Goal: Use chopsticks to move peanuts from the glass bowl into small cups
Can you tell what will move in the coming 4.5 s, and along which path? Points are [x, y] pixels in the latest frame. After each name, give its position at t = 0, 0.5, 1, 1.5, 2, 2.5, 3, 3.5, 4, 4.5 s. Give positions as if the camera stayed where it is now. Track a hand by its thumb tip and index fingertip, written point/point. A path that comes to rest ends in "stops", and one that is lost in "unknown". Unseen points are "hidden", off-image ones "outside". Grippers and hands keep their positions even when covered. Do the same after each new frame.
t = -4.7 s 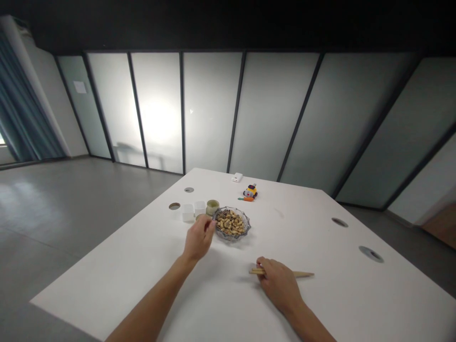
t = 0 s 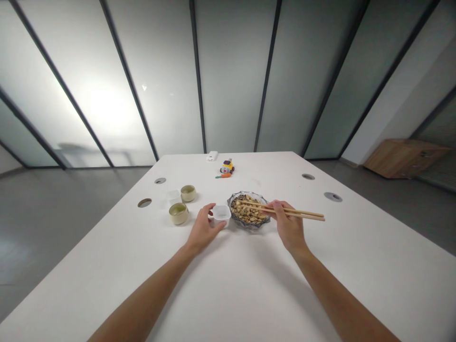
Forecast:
wooden chopsticks: [285, 211] [271, 221] [274, 222] [283, 214] [276, 215] [283, 212] [274, 219] [269, 218] [282, 211] [273, 211]
right hand: [274, 201]/[267, 207] [260, 212]/[253, 219] [262, 211]/[256, 215] [271, 205]/[267, 210] [263, 209]/[259, 214] [270, 203]/[266, 208] [261, 212]/[256, 215] [258, 213]/[254, 216] [271, 202]/[267, 207] [271, 202]/[267, 207]

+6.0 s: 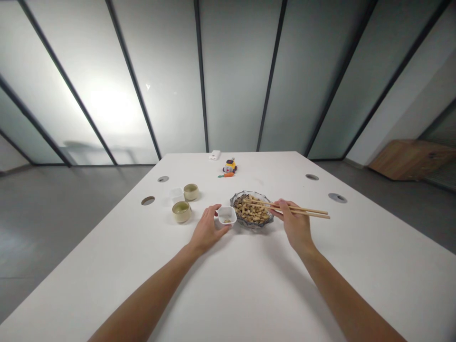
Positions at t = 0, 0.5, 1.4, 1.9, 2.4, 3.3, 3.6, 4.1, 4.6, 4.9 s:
wooden chopsticks: [288, 209] [277, 215] [293, 209] [277, 212] [279, 213] [283, 211] [280, 213] [280, 214] [287, 210] [279, 214]
right hand: [280, 199]/[275, 204] [269, 206]/[264, 211] [279, 201]/[277, 206] [272, 203]/[268, 209] [268, 208]/[264, 210] [272, 205]/[268, 208] [272, 205]/[266, 208] [267, 207]/[263, 210] [275, 202]/[270, 206] [269, 206]/[262, 211]

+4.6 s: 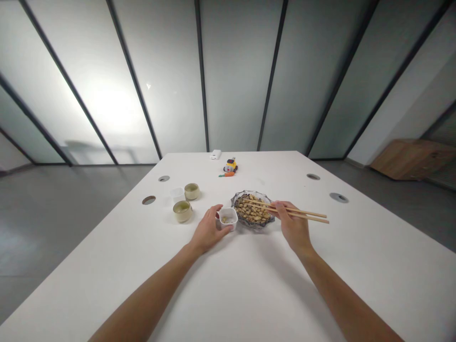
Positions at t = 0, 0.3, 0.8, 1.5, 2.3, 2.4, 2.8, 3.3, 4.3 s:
wooden chopsticks: [287, 210] [279, 214] [272, 217] [265, 223] [265, 223] [266, 223] [276, 217] [289, 212] [288, 211]
right hand: [276, 202]/[270, 206] [270, 206]/[263, 211] [261, 211]/[257, 215] [253, 221]/[250, 221] [253, 220]/[249, 222] [253, 220]/[250, 222] [264, 210]/[259, 213] [276, 203]/[271, 209] [276, 202]/[272, 208]

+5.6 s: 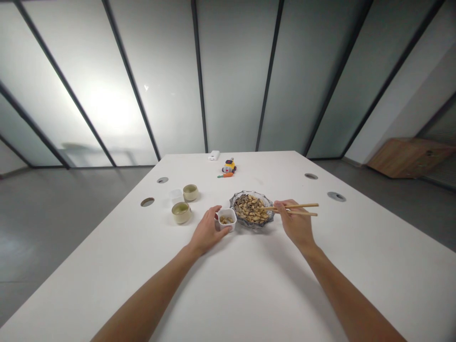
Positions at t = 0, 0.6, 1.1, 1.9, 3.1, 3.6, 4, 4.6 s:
wooden chopsticks: [289, 209] [287, 210] [287, 211] [286, 211] [286, 212] [288, 212] [290, 209] [276, 214]
right hand: [276, 202]/[273, 208] [275, 204]/[271, 208] [273, 204]/[270, 211] [272, 206]/[269, 212] [270, 208]/[267, 212] [275, 203]/[272, 209] [280, 200]/[278, 206] [268, 209]/[266, 211]

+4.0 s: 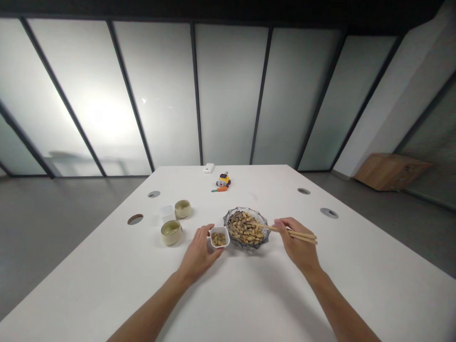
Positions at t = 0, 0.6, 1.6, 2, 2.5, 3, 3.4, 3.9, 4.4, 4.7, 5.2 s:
wooden chopsticks: [285, 231] [271, 236] [283, 242] [275, 239] [274, 235] [270, 236] [291, 234] [285, 236] [289, 232] [271, 238] [292, 236]
right hand: [275, 221]/[273, 227] [263, 230]/[261, 232] [267, 232]/[268, 230] [263, 233]/[263, 232] [267, 231]/[265, 231] [269, 229]/[265, 232] [277, 224]/[275, 227] [270, 227]/[269, 229] [279, 223]/[275, 225] [269, 230]/[264, 233] [280, 227]/[277, 230]

